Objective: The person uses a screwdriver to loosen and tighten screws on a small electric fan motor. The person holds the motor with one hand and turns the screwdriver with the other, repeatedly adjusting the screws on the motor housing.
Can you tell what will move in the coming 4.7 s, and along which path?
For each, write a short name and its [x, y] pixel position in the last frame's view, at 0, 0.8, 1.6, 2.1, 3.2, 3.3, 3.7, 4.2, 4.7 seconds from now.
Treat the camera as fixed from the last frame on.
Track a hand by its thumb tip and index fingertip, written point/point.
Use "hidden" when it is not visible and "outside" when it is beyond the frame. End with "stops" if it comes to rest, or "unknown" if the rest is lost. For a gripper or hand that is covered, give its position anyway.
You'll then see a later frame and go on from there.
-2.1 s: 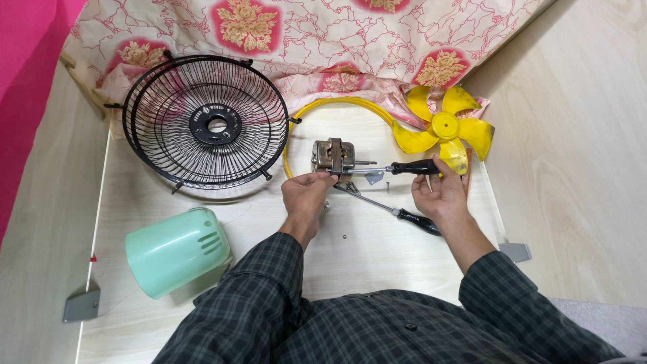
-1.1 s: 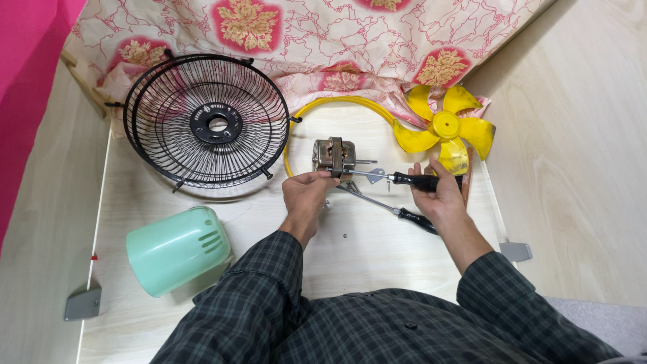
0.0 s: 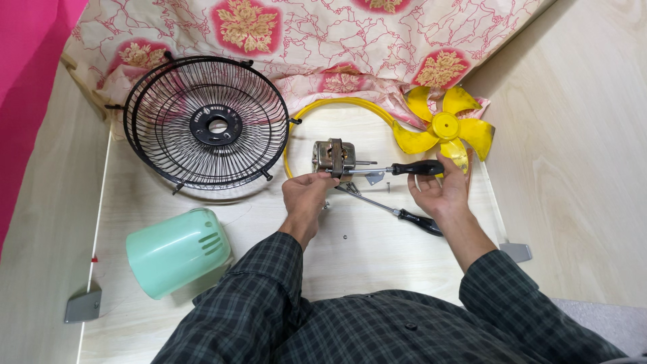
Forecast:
black-handled screwdriver: [392, 169] [394, 168] [393, 166] [393, 166] [403, 171] [406, 174] [402, 175] [399, 174] [420, 176]
left hand: [335, 184]/[332, 178] [330, 173]/[328, 180] [324, 170]/[329, 180] [328, 172]/[329, 182] [310, 169]/[323, 193] [317, 173]/[316, 190] [337, 202]/[331, 199] [339, 195]/[332, 192] [338, 176]/[326, 175]
right hand: [440, 158]/[436, 160] [441, 157]/[436, 160] [438, 156]/[428, 160] [438, 154]/[431, 155] [448, 164]/[436, 161] [448, 163]/[439, 163] [445, 154]/[439, 158] [434, 161]/[426, 164] [435, 127]/[437, 128]

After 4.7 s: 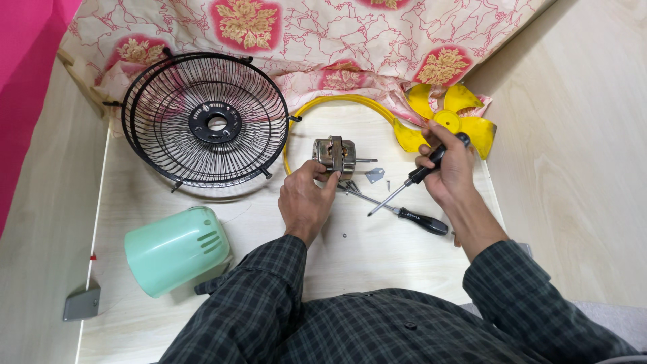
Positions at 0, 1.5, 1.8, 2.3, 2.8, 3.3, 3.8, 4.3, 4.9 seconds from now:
black-handled screwdriver: [418, 176] [399, 214] [396, 222] [392, 213] [380, 205] stops
left hand: [335, 176]/[324, 174] [338, 175]/[334, 177] [339, 175]/[335, 177] [332, 161]/[323, 167] [330, 159]/[313, 157] [332, 161]/[315, 161] [333, 165]/[319, 155] [332, 170]/[313, 142] [326, 172]/[308, 144]
right hand: [433, 127]/[434, 127] [361, 190]/[363, 187] [353, 206]/[356, 203] [358, 179]/[358, 181] [351, 158]/[351, 162] [353, 159]/[352, 160] [355, 163]/[354, 160] stops

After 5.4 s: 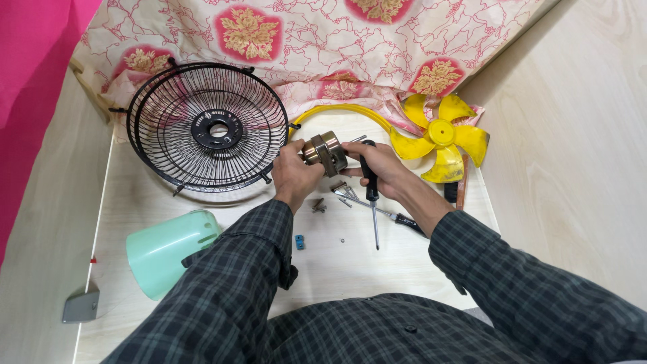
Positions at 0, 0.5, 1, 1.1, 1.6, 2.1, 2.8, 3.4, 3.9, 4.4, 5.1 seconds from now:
metal fan motor: [325, 154] [319, 146] [320, 150] [321, 150] [325, 156] [327, 160] [327, 163] stops
black-handled screwdriver: [372, 194] [364, 194] [354, 200] [354, 200] [367, 201] [364, 202] [368, 198] [384, 202] [385, 208] [374, 207] [378, 204]
left hand: [319, 169]/[301, 146] [317, 161]/[305, 143] [320, 166]/[308, 153] [321, 165]/[308, 152] [316, 175]/[308, 149] [330, 152]/[299, 153] [306, 164]/[309, 163] [305, 173]/[301, 161] [345, 187]/[308, 162] [348, 186]/[303, 166] [349, 187]/[305, 177]
right hand: [347, 145]/[342, 150] [351, 139]/[338, 144] [355, 149]/[342, 150] [356, 149]/[342, 150] [344, 158]/[344, 158] [350, 153]/[350, 158] [350, 170]/[354, 162] [351, 165]/[351, 167] [347, 163]/[349, 173] [343, 167]/[346, 174] [349, 161]/[347, 162]

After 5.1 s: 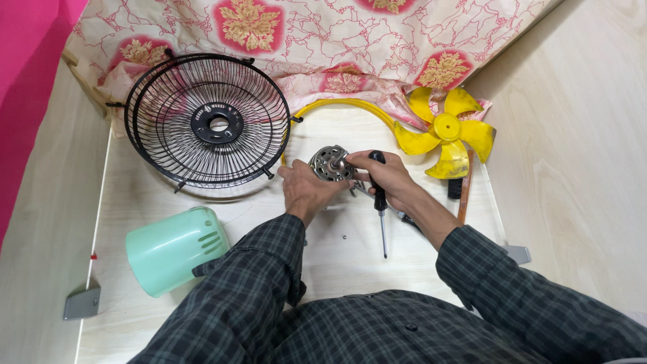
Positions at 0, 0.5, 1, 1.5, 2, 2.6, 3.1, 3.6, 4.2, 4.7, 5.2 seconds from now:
black-handled screwdriver: [380, 203] [375, 198] [373, 199] [394, 188] [392, 178] [392, 177] [393, 178] [392, 180] [391, 183] [395, 181] [397, 181]
left hand: [351, 186]/[306, 174] [352, 177]/[300, 169] [351, 175]/[310, 155] [347, 190]/[326, 168] [344, 194]/[328, 177] [346, 193]/[328, 180] [348, 192]/[328, 180] [347, 193]/[329, 180] [348, 192]/[329, 180] [331, 195]/[330, 184] [332, 189]/[330, 182]
right hand: [351, 160]/[349, 161] [356, 157]/[346, 149] [356, 152]/[352, 150] [400, 144]/[395, 143] [424, 157]/[425, 161] [425, 159]/[425, 164] [425, 161]/[426, 166] [425, 163]/[425, 168] [421, 167]/[422, 173] [437, 153]/[418, 165] [441, 157]/[423, 166]

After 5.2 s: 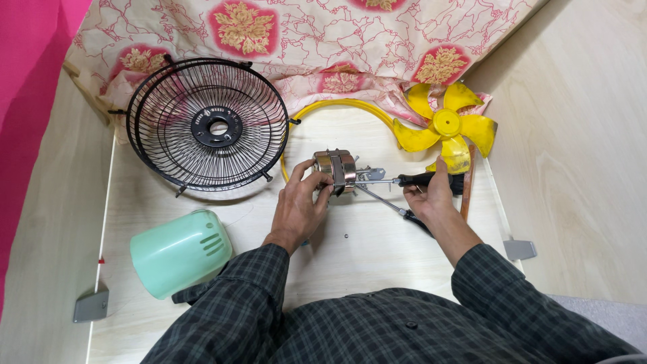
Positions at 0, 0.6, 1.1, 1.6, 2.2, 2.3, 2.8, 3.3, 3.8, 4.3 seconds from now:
black-handled screwdriver: [397, 181] [396, 179] [394, 180] [395, 170] [394, 174] [394, 175] [422, 157] [386, 196] stops
right hand: [441, 156]/[424, 166] [439, 155]/[424, 166] [434, 155]/[420, 166] [423, 154]/[421, 152] [421, 153]/[412, 164] [421, 155]/[415, 161] [441, 115]/[443, 110] [342, 180]/[348, 182] stops

